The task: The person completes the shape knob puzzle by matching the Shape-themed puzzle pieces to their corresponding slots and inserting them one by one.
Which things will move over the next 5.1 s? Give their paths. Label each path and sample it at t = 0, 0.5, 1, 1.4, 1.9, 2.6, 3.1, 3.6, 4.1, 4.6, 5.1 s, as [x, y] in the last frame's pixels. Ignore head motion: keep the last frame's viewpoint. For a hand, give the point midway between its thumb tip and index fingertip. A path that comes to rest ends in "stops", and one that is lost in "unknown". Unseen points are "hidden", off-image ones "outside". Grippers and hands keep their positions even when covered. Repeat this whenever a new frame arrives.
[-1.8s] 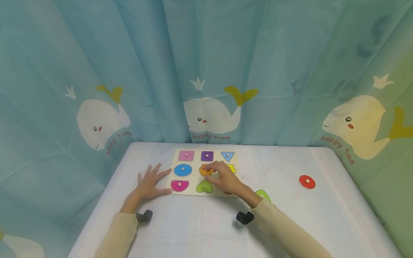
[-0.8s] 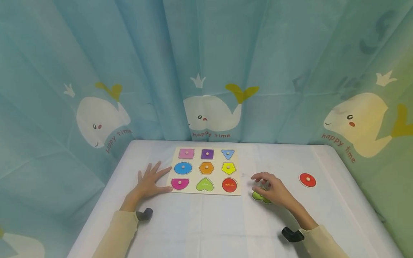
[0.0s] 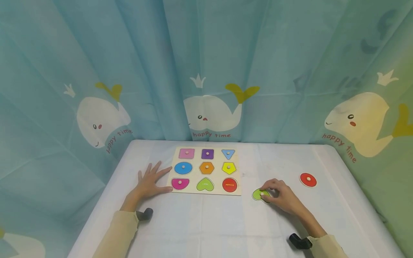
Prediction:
green heart puzzle piece: [261, 195] [261, 195] [262, 195] [260, 185] [251, 175] [237, 169] [227, 170] [217, 173] [208, 179] [205, 183] [205, 184]
right hand: [262, 196] [262, 197] [262, 197] [260, 187] [251, 176] [237, 170] [227, 170] [217, 174] [208, 180] [204, 184] [204, 185]

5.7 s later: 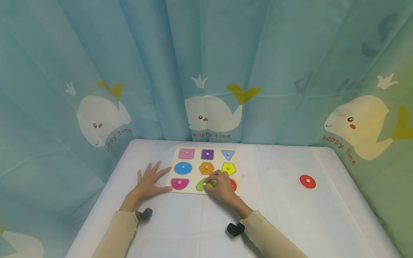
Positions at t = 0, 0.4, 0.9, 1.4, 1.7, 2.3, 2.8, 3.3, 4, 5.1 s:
right hand: [203, 186] [204, 186] [206, 183] [220, 173] [235, 169] [273, 165] [300, 169] [307, 176] [308, 181] [310, 183]

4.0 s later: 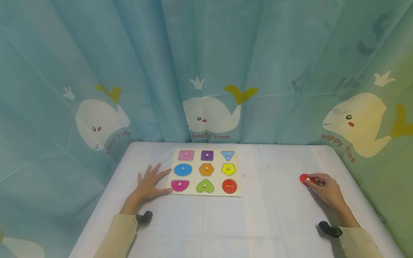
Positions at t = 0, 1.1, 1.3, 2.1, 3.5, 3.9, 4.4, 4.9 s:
red circle puzzle piece: [307, 180] [307, 180] [307, 180] [292, 168] [248, 170] [235, 177] [230, 185] [229, 186]
right hand: [308, 180] [310, 182] [310, 182] [294, 169] [249, 171] [236, 178] [230, 186] [229, 187]

